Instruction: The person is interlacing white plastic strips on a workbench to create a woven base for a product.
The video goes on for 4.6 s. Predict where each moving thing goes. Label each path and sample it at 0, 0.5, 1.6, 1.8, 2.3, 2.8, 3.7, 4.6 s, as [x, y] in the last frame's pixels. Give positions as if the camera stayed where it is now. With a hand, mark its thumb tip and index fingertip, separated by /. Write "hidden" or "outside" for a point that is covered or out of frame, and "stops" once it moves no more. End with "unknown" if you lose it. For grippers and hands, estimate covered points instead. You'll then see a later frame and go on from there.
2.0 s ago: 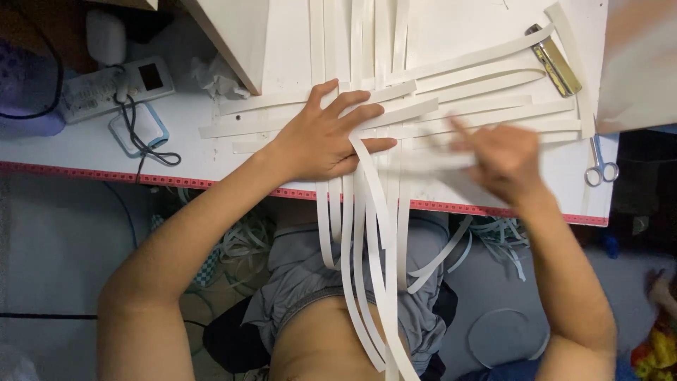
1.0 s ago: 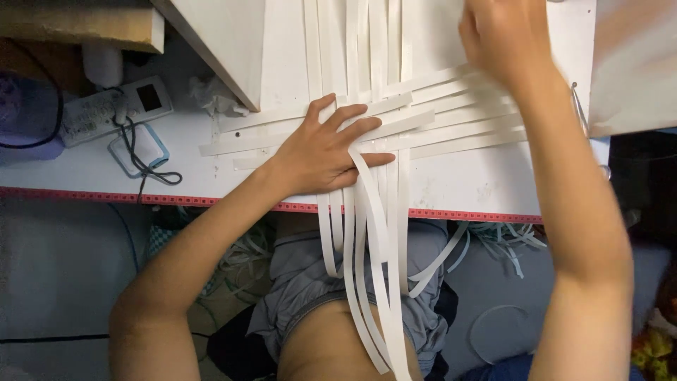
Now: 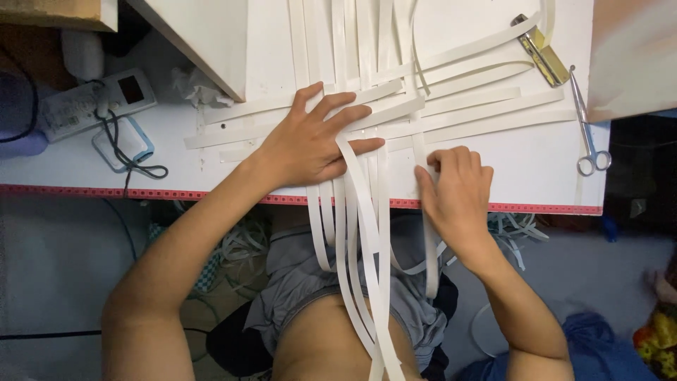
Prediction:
long white plastic strip: [429, 238] [488, 253] [436, 233] [425, 251] [420, 251] [450, 223] [385, 175] [371, 178]
woven lattice of white strips: [358, 129] [358, 129] [352, 137] [352, 139] [351, 140] [351, 140] [348, 128] [337, 129]
left hand: [346, 157]/[382, 143] [343, 160]/[373, 145] [359, 159]/[379, 164] [354, 155]/[373, 170] [355, 156]/[376, 167] [355, 153]/[365, 167] [357, 106]/[374, 93] [300, 121]/[312, 90]
right hand: [422, 171]/[433, 165] [506, 293]/[496, 266] [429, 249]/[414, 275] [427, 281]/[416, 295] [419, 259]/[396, 280] [443, 240]/[427, 242] [396, 169]/[381, 156] [397, 163]/[369, 163]

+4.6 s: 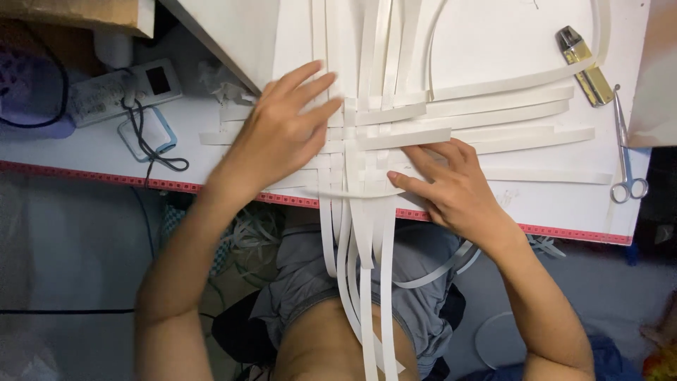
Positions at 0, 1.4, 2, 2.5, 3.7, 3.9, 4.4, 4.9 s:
long white plastic strip: [394, 192] [390, 192] [391, 192] [393, 192] [453, 247] [420, 228] [412, 205] [420, 191]
left hand: [325, 127]/[341, 97] [329, 190]/[347, 113] [324, 194]/[349, 111] [320, 192]/[362, 109] [314, 199]/[388, 125] [313, 199]/[389, 127] [314, 196]/[410, 145] [314, 190]/[392, 171]
right hand: [421, 177]/[393, 175] [413, 172]/[390, 177] [410, 176]/[388, 178] [418, 177]/[388, 176] [455, 243]/[439, 230] [437, 218]/[425, 220] [426, 200]/[414, 184] [433, 202]/[418, 179]

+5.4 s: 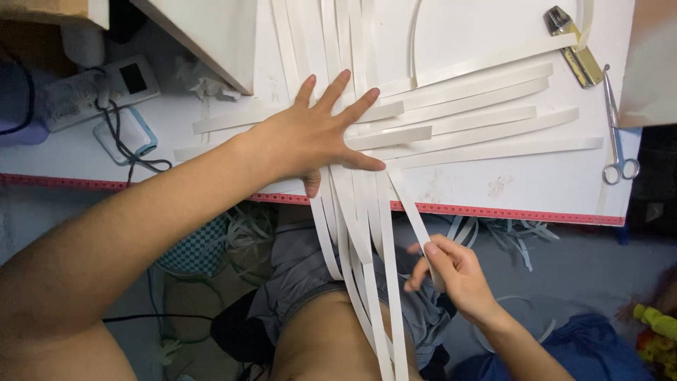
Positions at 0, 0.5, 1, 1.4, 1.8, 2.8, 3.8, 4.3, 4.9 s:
long white plastic strip: [425, 241] [448, 240] [435, 243] [415, 244] [414, 233] [449, 238] [415, 246] [405, 245] [417, 241]
right hand: [426, 246]/[411, 255] [452, 239]/[444, 245] [436, 225]/[425, 222] [412, 227]/[405, 219] [410, 231]/[402, 215] [446, 204]/[452, 168] [404, 214]/[389, 227] [399, 213]/[381, 236] [414, 201]/[391, 212]

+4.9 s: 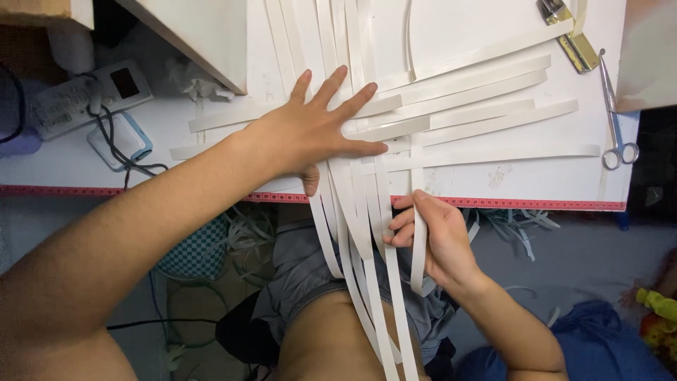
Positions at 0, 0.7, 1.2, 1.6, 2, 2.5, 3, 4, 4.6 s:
long white plastic strip: [420, 233] [427, 227] [425, 228] [426, 228] [426, 228] [421, 227] [423, 226] [432, 225] [408, 219]
left hand: [306, 189]/[385, 144] [303, 198]/[386, 129] [304, 193]/[387, 127] [305, 187]/[388, 122] [304, 195]/[387, 116] [303, 198]/[383, 116] [303, 195]/[387, 117] [299, 183]/[396, 108] [300, 196]/[396, 108]
right hand: [416, 192]/[393, 205] [406, 177]/[417, 151] [406, 150]/[405, 145] [405, 159]/[402, 134] [404, 158]/[401, 131] [403, 140]/[404, 182] [403, 135]/[407, 185] [420, 185]/[399, 202] [420, 224]/[430, 244]

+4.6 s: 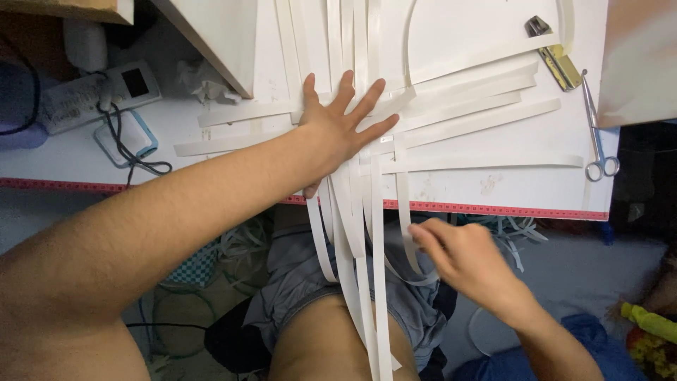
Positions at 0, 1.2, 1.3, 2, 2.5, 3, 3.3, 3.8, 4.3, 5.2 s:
long white plastic strip: [405, 222] [419, 220] [419, 220] [476, 199] [464, 202] [458, 205] [459, 206] [456, 207] [456, 206] [467, 202]
left hand: [301, 198]/[396, 117] [300, 195]/[401, 124] [301, 197]/[401, 124] [301, 194]/[400, 127] [301, 196]/[396, 123] [288, 193]/[388, 127] [289, 191]/[388, 126] [288, 192]/[389, 124] [303, 199]/[395, 118] [301, 197]/[398, 117]
right hand: [417, 227]/[426, 247] [434, 95]/[433, 86] [438, 93]/[432, 89] [420, 104]/[430, 116] [395, 118]/[401, 125] [403, 120]/[396, 98] [400, 122]/[401, 102] [414, 115]/[389, 88] [405, 112]/[390, 94] [423, 101]/[392, 90]

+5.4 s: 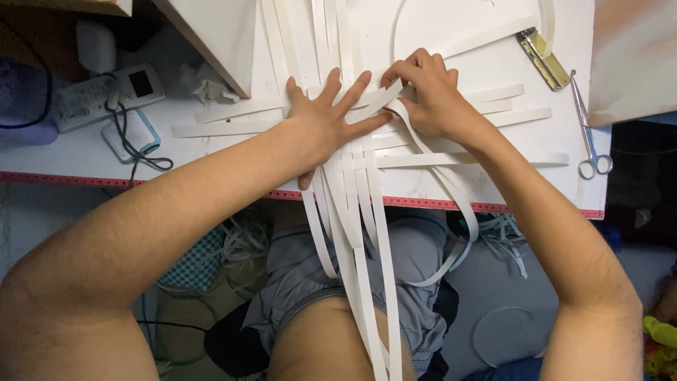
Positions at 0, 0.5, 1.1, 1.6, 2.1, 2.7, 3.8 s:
long white plastic strip: [457, 196] [443, 196] [423, 193] [421, 193] [408, 193] [407, 202] [382, 205]
left hand: [297, 191]/[389, 113] [298, 192]/[389, 114] [297, 189]/[389, 108] [296, 187]/[388, 114] [293, 185]/[386, 112] [292, 188]/[377, 107] [287, 178]/[376, 105]
right hand: [405, 97]/[383, 91] [407, 100]/[386, 88] [393, 94]/[383, 79] [404, 93]/[388, 84] [375, 55]/[381, 59] [423, 236]/[429, 223] [390, 226]/[388, 245]

